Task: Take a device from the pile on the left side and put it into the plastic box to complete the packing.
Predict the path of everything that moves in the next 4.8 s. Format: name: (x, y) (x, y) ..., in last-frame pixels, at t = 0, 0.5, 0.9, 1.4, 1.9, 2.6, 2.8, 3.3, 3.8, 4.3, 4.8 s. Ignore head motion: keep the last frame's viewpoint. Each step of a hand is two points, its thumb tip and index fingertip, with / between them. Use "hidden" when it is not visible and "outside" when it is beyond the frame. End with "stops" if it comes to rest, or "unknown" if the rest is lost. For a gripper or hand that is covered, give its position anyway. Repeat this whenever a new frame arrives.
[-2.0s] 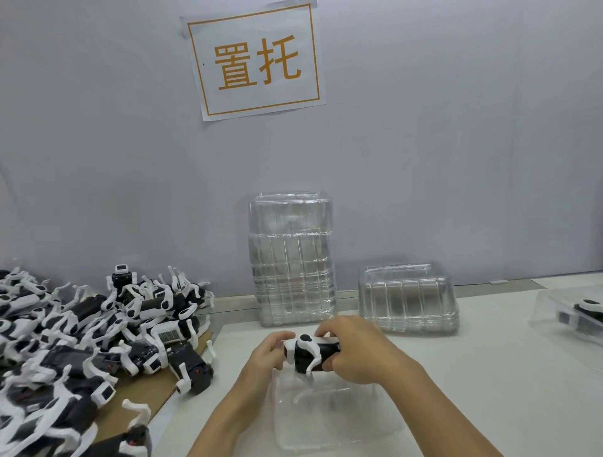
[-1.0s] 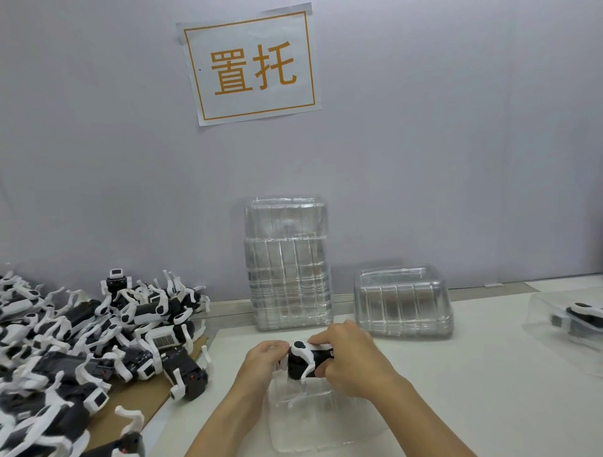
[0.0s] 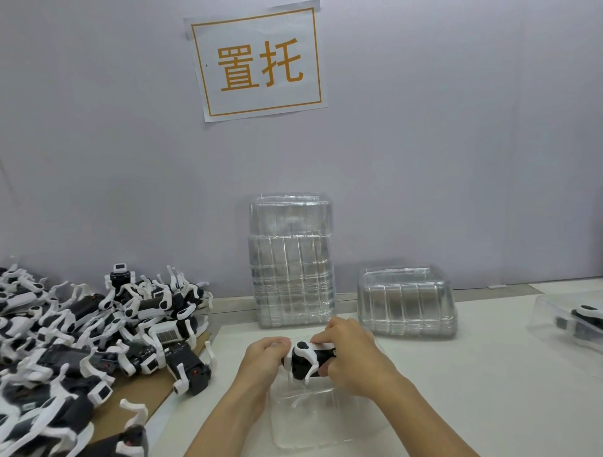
black and white robot dog toy: (320, 359) (320, 368) (319, 368) (320, 370) (322, 369) (321, 364) (322, 365) (322, 365) (317, 367) (313, 372) (318, 367)
clear plastic tray: (327, 405) (326, 400) (327, 400) (329, 401) (330, 398) (325, 392) stops
left hand: (288, 349)/(294, 350) (286, 364)/(291, 347) (288, 356)/(295, 340) (313, 355)/(299, 358) (310, 350)/(300, 358) (310, 356)/(295, 356) (311, 357)/(297, 356) (311, 354)/(299, 351) (287, 330)/(288, 334) (281, 335)/(288, 341) (283, 343)/(288, 341)
right hand: (318, 360)/(304, 347) (323, 366)/(306, 346) (322, 368)/(307, 346) (319, 371)/(308, 347) (322, 342)/(316, 328) (337, 340)/(336, 346) (336, 346)/(339, 346) (338, 329)/(332, 331) (313, 335)/(305, 323) (300, 357)/(291, 352) (315, 337)/(317, 311)

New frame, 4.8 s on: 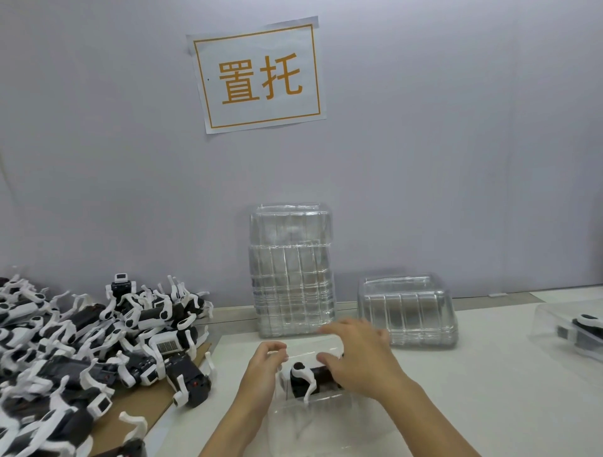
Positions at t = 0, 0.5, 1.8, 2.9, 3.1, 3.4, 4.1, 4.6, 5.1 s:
black and white robot dog toy: (318, 378) (322, 377) (319, 380) (306, 330) (291, 323) (263, 306) (266, 308) (311, 363) (363, 356)
clear plastic tray: (326, 405) (327, 402) (321, 396) (310, 340) (301, 324) (265, 322) (255, 324) (313, 389) (367, 380)
left hand: (283, 353)/(288, 352) (290, 357)/(289, 349) (340, 414)/(327, 359) (329, 389)/(317, 334) (325, 361)/(306, 317) (262, 310)/(263, 300) (229, 307)/(260, 303) (329, 358)/(317, 354) (263, 345)/(265, 356)
right hand: (315, 348)/(317, 321) (331, 351)/(347, 323) (333, 336)/(332, 324) (335, 326)/(345, 299) (357, 314)/(351, 298) (363, 313)/(349, 303) (361, 315)/(347, 307) (350, 306)/(343, 293) (387, 343)/(375, 329)

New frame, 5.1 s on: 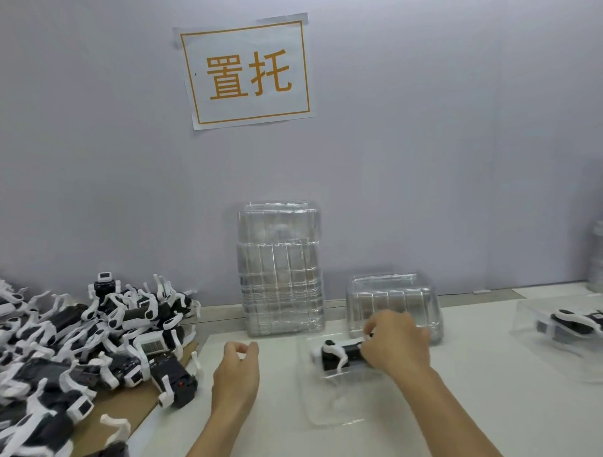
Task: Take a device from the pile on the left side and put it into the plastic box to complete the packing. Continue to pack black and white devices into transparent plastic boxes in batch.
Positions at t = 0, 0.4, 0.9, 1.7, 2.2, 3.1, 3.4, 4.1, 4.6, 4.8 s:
black and white robot dog toy: (351, 353) (519, 361) stops
clear plastic tray: (353, 377) (496, 362) stops
short stack of clear plastic trays: (394, 305) (394, 305) (394, 305) (394, 305) (394, 305) (332, 347) (331, 346) (379, 301) stops
clear ribbed plastic tray: (280, 222) (280, 222) (280, 222) (280, 222) (280, 222) (280, 222) (280, 222) (280, 222) (257, 209) (258, 214)
clear plastic tray: hidden hidden hidden hidden hidden hidden hidden hidden (259, 215) (262, 230)
left hand: (250, 344)/(253, 355) (253, 351)/(261, 358) (251, 354)/(260, 358) (255, 359)/(261, 360) (263, 362)/(268, 359) (314, 376)/(291, 342) (302, 370)/(283, 337) (294, 363)/(284, 340) (284, 354)/(281, 340) (271, 348)/(277, 342)
right hand: (374, 340)/(362, 326) (275, 350)/(257, 339) (347, 346)/(344, 325) (413, 344)/(421, 324) (379, 317)/(384, 280) (319, 342)/(323, 333) (316, 336)/(319, 336) (281, 249)/(285, 215) (274, 220)/(272, 210) (278, 244)/(281, 229)

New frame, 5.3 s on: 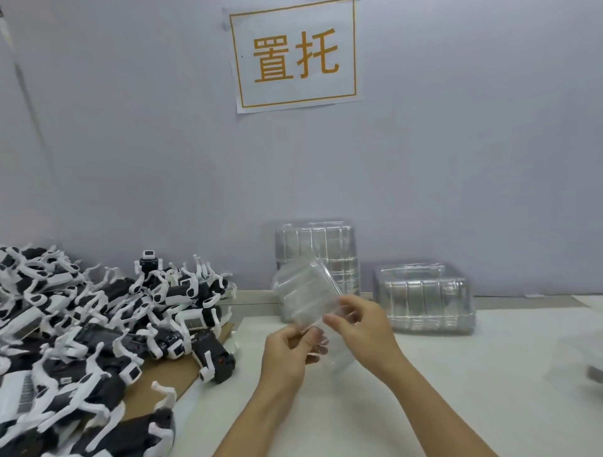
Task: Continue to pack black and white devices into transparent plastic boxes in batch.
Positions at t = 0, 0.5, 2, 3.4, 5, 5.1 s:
clear ribbed plastic tray: (309, 292) (291, 297) (339, 354) stops
clear plastic tray: (322, 311) (352, 299) (416, 385) stops
black and white robot dog toy: (214, 357) (214, 357) (219, 346) (335, 291) hidden hidden
left hand: (317, 329)/(323, 332) (290, 330)/(299, 326) (242, 348)/(225, 342) (274, 249)/(276, 247) unknown
right hand: (322, 316)/(325, 306) (359, 289)/(358, 286) (364, 333)/(360, 326) (334, 293)/(329, 277) unknown

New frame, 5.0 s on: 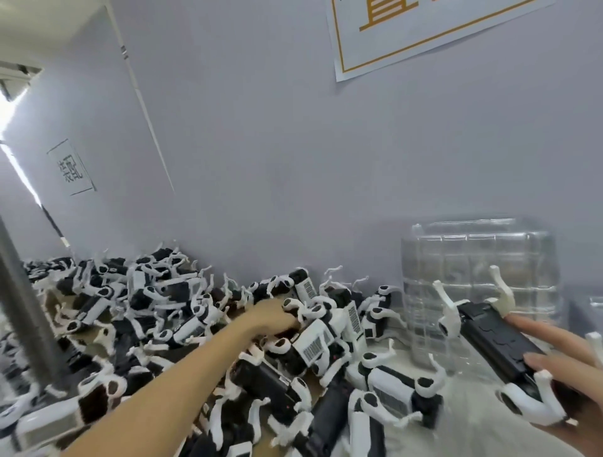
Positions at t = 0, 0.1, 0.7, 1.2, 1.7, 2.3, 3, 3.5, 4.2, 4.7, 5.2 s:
clear ribbed plastic tray: (499, 415) (499, 415) (499, 415) (499, 415) (499, 415) (499, 415) (545, 451) (460, 243) (473, 207) stops
black and white robot dog toy: hidden hidden hidden hidden (508, 369) (519, 360) outside outside outside outside outside
robot dog toy with barcode label: (400, 391) (400, 391) (400, 391) (400, 391) (400, 391) (442, 420) stops

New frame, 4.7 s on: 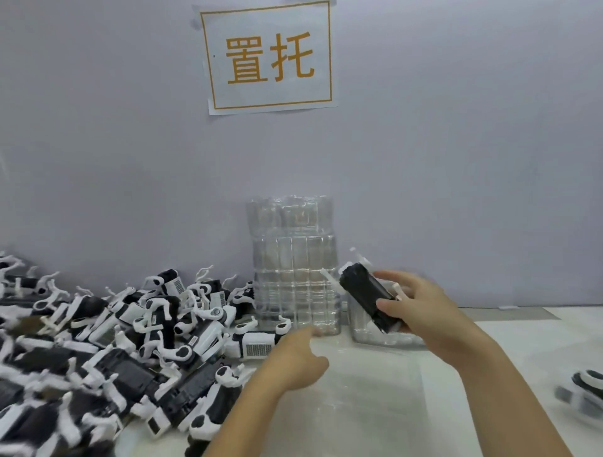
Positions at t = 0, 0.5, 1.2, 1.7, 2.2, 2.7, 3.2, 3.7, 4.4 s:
clear plastic tray: (363, 396) (334, 409) (334, 409) (334, 409) (334, 409) (336, 414) (335, 413) (332, 414) (338, 408)
black and white robot dog toy: (370, 296) (330, 320) (340, 317) (325, 358) (324, 350) (323, 363) (321, 375) (323, 375) (334, 376)
left hand: (323, 355)/(325, 325) (308, 299)/(314, 292) (287, 316)/(301, 306) (281, 351)/(303, 349) (284, 324)/(289, 348) (298, 335)/(304, 345) (288, 360)/(298, 342) (294, 350)/(310, 339) (326, 355)/(317, 356)
right hand: (377, 304)/(368, 272) (347, 327)/(323, 294) (348, 331)/(335, 313) (332, 366)/(320, 350) (338, 356)/(316, 352) (330, 369)/(305, 348) (331, 372)/(310, 350) (330, 376)/(310, 351) (354, 349)/(361, 340)

